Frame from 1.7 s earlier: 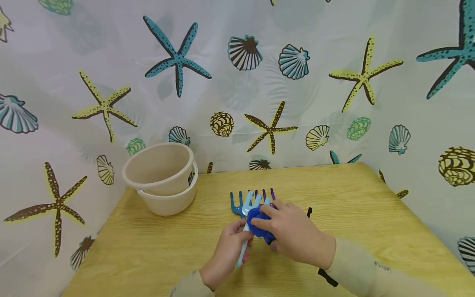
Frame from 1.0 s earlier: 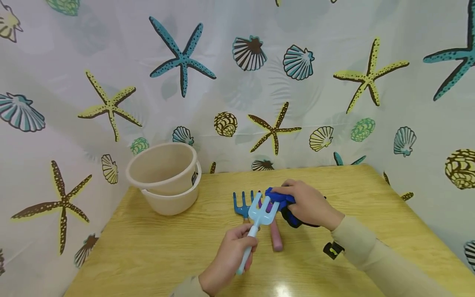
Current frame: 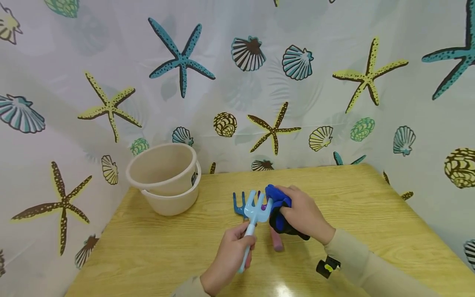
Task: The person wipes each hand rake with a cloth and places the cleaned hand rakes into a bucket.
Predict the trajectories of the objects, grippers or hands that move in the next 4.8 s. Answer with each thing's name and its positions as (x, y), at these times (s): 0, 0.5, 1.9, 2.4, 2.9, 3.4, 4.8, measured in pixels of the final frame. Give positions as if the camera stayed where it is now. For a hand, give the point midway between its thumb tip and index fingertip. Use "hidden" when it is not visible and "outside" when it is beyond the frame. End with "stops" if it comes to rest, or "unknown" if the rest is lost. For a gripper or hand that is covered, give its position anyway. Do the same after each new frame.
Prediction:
light blue plastic hand rake: (253, 223) (247, 216) (261, 228) (260, 230) (259, 228) (256, 225) (260, 229)
blue and black cloth: (278, 210) (270, 221) (260, 197) (254, 213) (267, 197) (286, 204) (291, 206)
left hand: (257, 224) (254, 218) (264, 233) (263, 239) (262, 234) stops
right hand: (277, 194) (270, 201) (262, 199) (256, 214) (267, 192) (274, 192) (281, 194)

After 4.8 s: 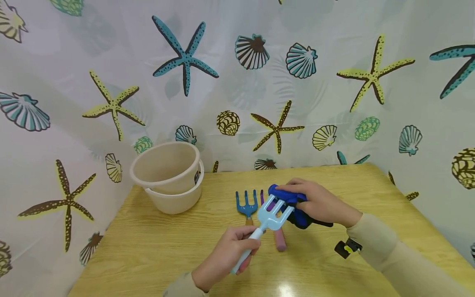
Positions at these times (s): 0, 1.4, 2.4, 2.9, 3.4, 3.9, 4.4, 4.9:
light blue plastic hand rake: (263, 229) (231, 223) (153, 151) (167, 153) (174, 166) (173, 167) (175, 170) (177, 172)
blue and black cloth: (294, 205) (306, 189) (296, 205) (299, 215) (301, 223) stops
left hand: (263, 232) (231, 227) (159, 153) (163, 150) (174, 155) (185, 162) (203, 159) (240, 210)
right hand: (284, 193) (299, 172) (286, 188) (289, 201) (292, 208) stops

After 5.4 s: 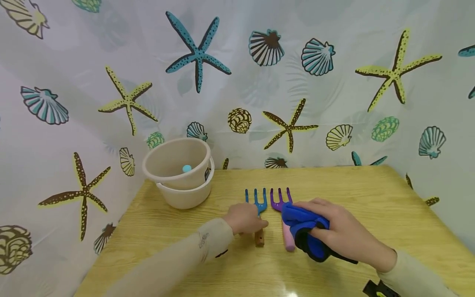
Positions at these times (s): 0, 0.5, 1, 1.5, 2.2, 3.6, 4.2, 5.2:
blue and black cloth: (307, 228) (308, 232) (309, 231) (300, 216) (273, 213) (273, 216) (279, 210) (282, 197)
blue hand rake with wooden handle: (258, 214) (261, 214) (250, 212) (247, 212) (260, 220) (258, 222) (260, 221) (255, 219)
left hand: (259, 224) (259, 228) (251, 220) (250, 221) (262, 226) (263, 227) (265, 227) (264, 223)
right hand: (298, 212) (300, 215) (302, 215) (293, 204) (265, 208) (269, 218) (276, 212) (282, 196)

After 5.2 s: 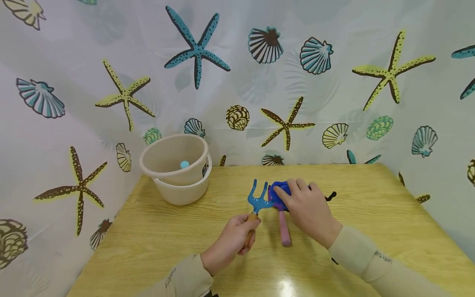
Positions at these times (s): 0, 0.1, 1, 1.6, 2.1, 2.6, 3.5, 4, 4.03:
blue and black cloth: (279, 194) (281, 194) (272, 206) (277, 179) (266, 190) (266, 206) (274, 181) (273, 197) (273, 197)
blue hand rake with wooden handle: (255, 214) (254, 214) (256, 216) (258, 215) (263, 218) (263, 221) stops
left hand: (261, 219) (261, 220) (263, 223) (265, 224) (268, 226) stops
right hand: (279, 193) (280, 194) (267, 205) (276, 185) (267, 191) (266, 206) (272, 189) (272, 201) (272, 201)

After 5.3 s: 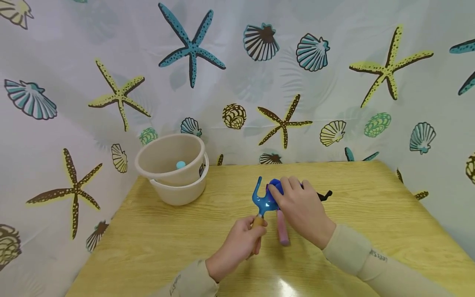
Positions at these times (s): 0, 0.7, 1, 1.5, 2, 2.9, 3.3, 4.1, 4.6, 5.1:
blue and black cloth: (275, 191) (274, 213) (278, 207) (281, 193) (273, 219) (279, 189) (273, 200) (272, 193) (276, 180) (273, 198)
right hand: (275, 191) (271, 210) (276, 205) (279, 198) (265, 211) (274, 191) (270, 202) (270, 194) (273, 186) (272, 201)

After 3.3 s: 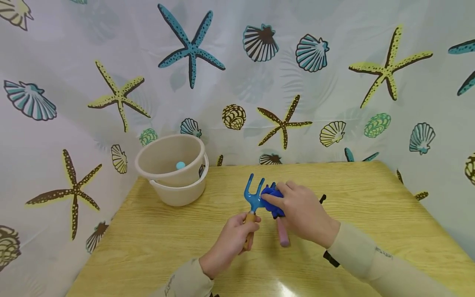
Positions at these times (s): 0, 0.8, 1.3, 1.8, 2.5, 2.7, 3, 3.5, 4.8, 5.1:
blue and black cloth: (273, 200) (272, 194) (276, 181) (272, 199) (273, 207) (271, 201) (272, 198) (269, 205) (274, 185) (268, 181)
left hand: (261, 219) (263, 225) (266, 222) (266, 227) (265, 224) (266, 227) (265, 225) (264, 224) (253, 209) (250, 207)
right hand: (269, 203) (269, 194) (273, 187) (272, 201) (270, 207) (270, 200) (270, 198) (266, 202) (272, 179) (266, 176)

